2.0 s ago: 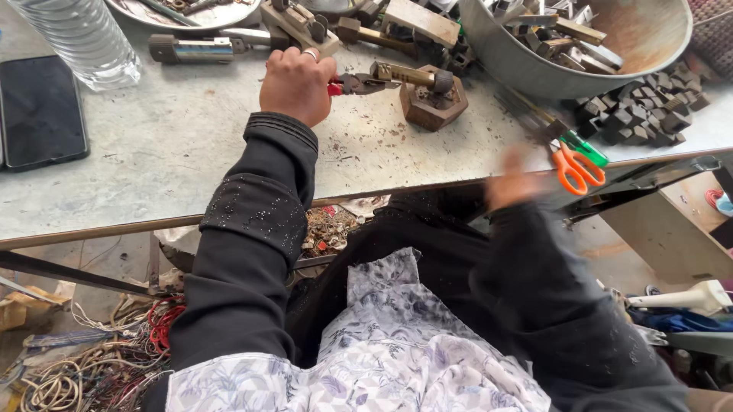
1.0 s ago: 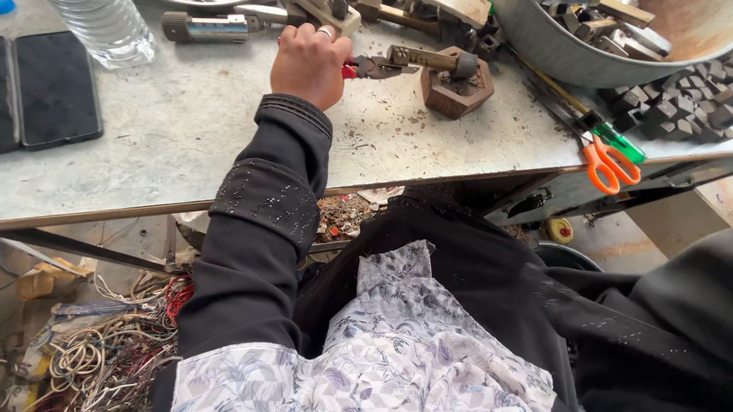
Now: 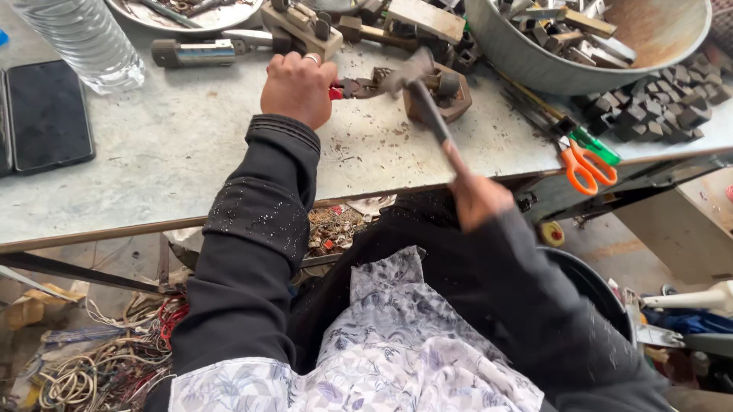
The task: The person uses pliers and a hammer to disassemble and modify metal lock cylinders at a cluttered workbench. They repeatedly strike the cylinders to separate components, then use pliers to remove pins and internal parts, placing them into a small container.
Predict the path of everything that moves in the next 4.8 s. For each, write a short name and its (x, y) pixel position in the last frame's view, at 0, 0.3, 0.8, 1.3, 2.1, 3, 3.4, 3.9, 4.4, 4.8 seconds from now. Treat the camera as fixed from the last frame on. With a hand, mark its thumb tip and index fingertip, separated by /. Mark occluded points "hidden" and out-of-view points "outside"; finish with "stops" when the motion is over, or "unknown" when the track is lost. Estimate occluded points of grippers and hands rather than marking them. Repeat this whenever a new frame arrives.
red-handled pliers: (347, 88) (349, 84) (347, 93) (344, 78) (339, 77) (339, 76) (353, 81) (341, 71) (299, 23) (290, 21)
metal-handled hammer: (429, 112) (440, 91) (439, 100) (505, 111) (508, 132) stops
lock cylinder with round knob: (426, 82) (410, 72) (448, 82) (422, 63) (421, 61) (422, 59) (408, 72) (499, 47) hidden hidden
left hand: (325, 77)/(324, 84) (327, 77)/(326, 82) (319, 82)/(322, 84) (329, 78)/(321, 76) (325, 83)/(318, 75) (331, 82)/(324, 75) (345, 86)/(338, 75) (360, 85)/(334, 56) (329, 37)/(296, 45) (314, 30)/(291, 34)
right hand: (461, 181)/(455, 151) (488, 202)/(479, 166) (469, 195)/(474, 157) (514, 147)/(518, 120) (469, 134)/(482, 97) (460, 91)/(466, 42) (443, 83)/(427, 54) (543, 55)/(532, 42) (467, 26)/(463, 7) (402, 47)/(396, 27)

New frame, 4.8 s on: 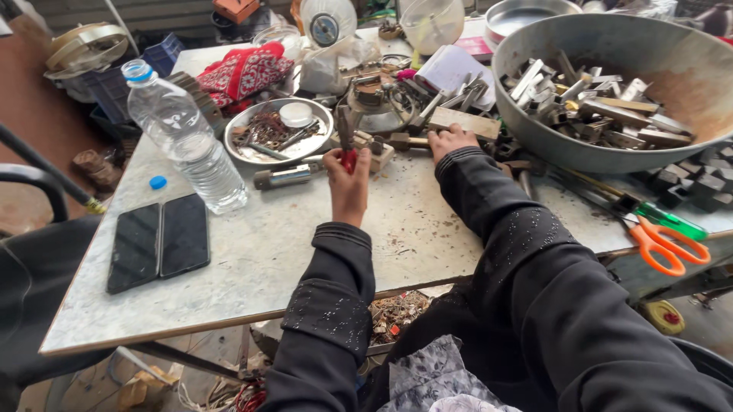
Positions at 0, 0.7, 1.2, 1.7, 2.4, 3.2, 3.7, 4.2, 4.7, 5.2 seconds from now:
red-handled pliers: (347, 147) (368, 153) (410, 182) (421, 194) (421, 195) (423, 200) (420, 205) (420, 202) (405, 183) (406, 185)
brass lock cylinder with square knob: (417, 142) (528, 123) (537, 191) (511, 215) (508, 228) (498, 227) (482, 238) (487, 237) (479, 189) (486, 192)
left hand: (365, 151)/(348, 154) (366, 160)/(366, 154) (417, 190)/(406, 181) (420, 199)/(415, 191) (419, 201)/(410, 194) (422, 207)/(412, 198) (417, 213)/(410, 189) (424, 213)/(401, 192) (411, 192)/(388, 189) (405, 194)/(389, 188)
right hand: (439, 149)/(432, 133) (499, 148)/(506, 130) (514, 192)/(521, 180) (482, 214)/(492, 202) (484, 219)/(491, 218) (473, 221)/(479, 216) (464, 232)/(463, 228) (461, 233)/(464, 228) (484, 219)/(522, 182) (507, 205)/(511, 189)

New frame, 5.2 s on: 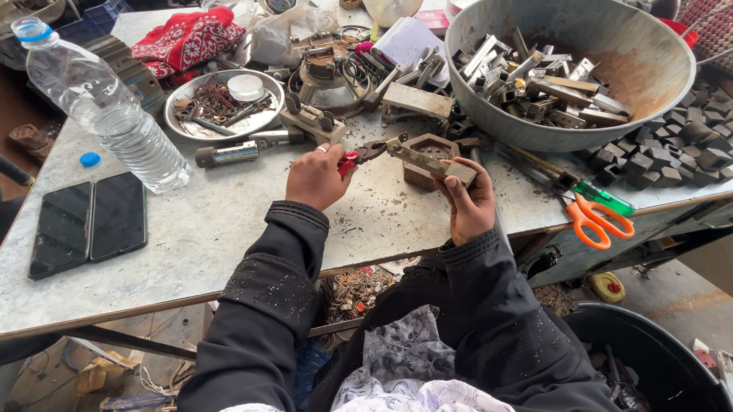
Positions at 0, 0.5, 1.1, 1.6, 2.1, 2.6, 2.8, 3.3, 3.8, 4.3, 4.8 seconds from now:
red-handled pliers: (355, 158) (359, 155) (346, 153) (343, 155) (343, 152) (342, 155) (341, 153) (340, 155) (336, 156) (335, 158) (333, 146)
metal-handled hammer: (496, 215) (496, 215) (487, 177) (524, 214) (732, 255) (617, 87) hidden hidden hidden (469, 175) (497, 148)
brass lock cylinder with square knob: (432, 164) (434, 157) (413, 144) (409, 150) (408, 148) (407, 150) (405, 149) (404, 149) stops
left hand: (353, 168)/(337, 161) (363, 169)/(337, 168) (341, 168)/(330, 161) (345, 168)/(325, 161) (328, 165)/(325, 160) (324, 164)/(323, 161) (323, 164)/(322, 160) (323, 167)/(321, 162) (318, 164)/(317, 163) (317, 162)/(315, 159) (310, 155)/(313, 151)
right hand: (453, 177)/(458, 161) (459, 169)/(476, 150) (494, 215)/(502, 182) (537, 259)/(535, 232) outside (634, 194)/(626, 177) (544, 212)/(545, 194) (643, 184)/(656, 152) (616, 199)/(633, 169) (484, 238)/(480, 208) (516, 215)/(520, 199)

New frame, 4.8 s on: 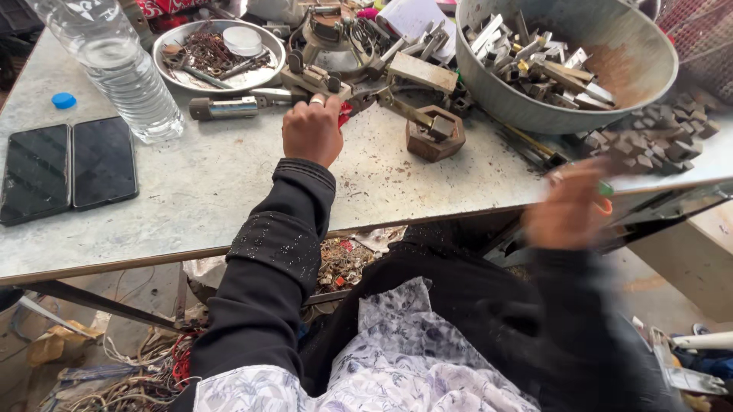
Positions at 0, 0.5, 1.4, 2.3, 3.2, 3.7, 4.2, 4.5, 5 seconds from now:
red-handled pliers: (349, 106) (355, 93) (359, 99) (355, 101) (354, 107) (352, 101) (354, 99) (358, 114) (362, 127)
metal-handled hammer: (520, 116) (580, 69) (464, 162) (477, 109) (467, 144) (491, 159) (489, 181) (487, 184) (475, 190)
brass lock cylinder with square knob: (416, 116) (421, 112) (424, 113) (422, 112) (421, 118) (424, 110) (426, 103) (430, 108) (435, 113)
left hand: (325, 114)/(328, 110) (331, 99)/(338, 83) (329, 96)/(338, 83) (328, 103)/(335, 89) (328, 105)/(336, 92) (329, 110)/(335, 101) (350, 117)/(332, 112) (356, 129)/(342, 125) (370, 152)/(354, 135)
right hand: (529, 182)/(533, 167) (561, 184)/(573, 144) (474, 213)/(478, 178) (496, 215)/(502, 177) (484, 195)/(486, 167) (497, 219)/(508, 179) (486, 228)/(499, 195) (484, 230)/(498, 197) (476, 236)/(489, 199)

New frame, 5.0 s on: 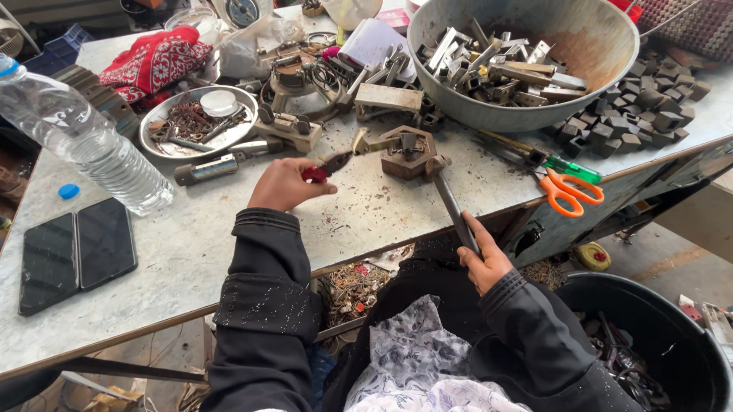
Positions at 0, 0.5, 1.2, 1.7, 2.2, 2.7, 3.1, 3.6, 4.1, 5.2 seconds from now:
red-handled pliers: (325, 168) (331, 173) (327, 176) (320, 177) (317, 184) (318, 182) (320, 186) (320, 179) (309, 183) (284, 192)
metal-handled hammer: (450, 206) (458, 208) (447, 130) (436, 118) (394, 191) (405, 168) (413, 174) (428, 149) (441, 140) (490, 164)
brass lock cylinder with square knob: (386, 144) (376, 146) (370, 153) (360, 147) (368, 157) (369, 159) (368, 166) (388, 161) stops
left hand: (336, 190)/(321, 176) (337, 189)/(321, 187) (324, 190)/(311, 187) (312, 180)/(304, 177) (298, 177)/(299, 180) (301, 178)/(302, 181) (305, 179)/(302, 183) (304, 179)/(303, 182) (306, 178)/(298, 183) (342, 176)/(320, 157)
right hand: (460, 252)/(466, 212) (471, 256)/(475, 219) (457, 180)/(462, 150) (469, 195)/(461, 162) (429, 237)/(416, 220) (434, 226)/(412, 188) (438, 215)/(422, 181) (446, 201)/(435, 169) (460, 196)/(457, 171) (519, 203)/(516, 182)

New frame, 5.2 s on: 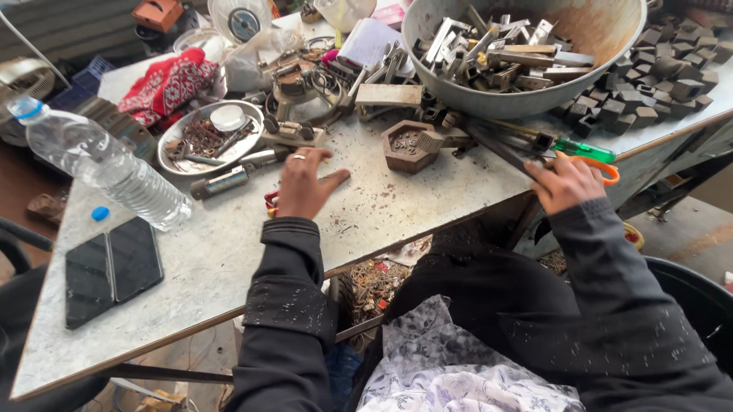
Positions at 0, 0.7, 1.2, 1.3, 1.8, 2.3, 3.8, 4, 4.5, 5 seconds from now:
red-handled pliers: (293, 195) (313, 202) stops
metal-handled hammer: (498, 147) (506, 161) stops
brass lock cylinder with square knob: (444, 142) (444, 142) (453, 242) (455, 255) (445, 297) (462, 320) (408, 325) (412, 333) (410, 323) (416, 332)
left hand: (348, 173)/(327, 157) (460, 190)/(458, 145) (492, 283)/(484, 249) (492, 300)/(476, 270) (445, 322)/(448, 297) (472, 329)/(478, 345) (412, 347)/(415, 353) (394, 341)/(405, 362) (420, 347)/(413, 332) (425, 330)/(413, 349)
right hand: (533, 184)/(528, 163) (511, 190)/(500, 160) (495, 268)/(489, 242) (497, 296)/(490, 265) (510, 362)/(464, 333) (504, 399)/(488, 355) (432, 394)/(429, 358) (429, 391)/(427, 374) (441, 375)/(429, 361) (437, 372)/(448, 357)

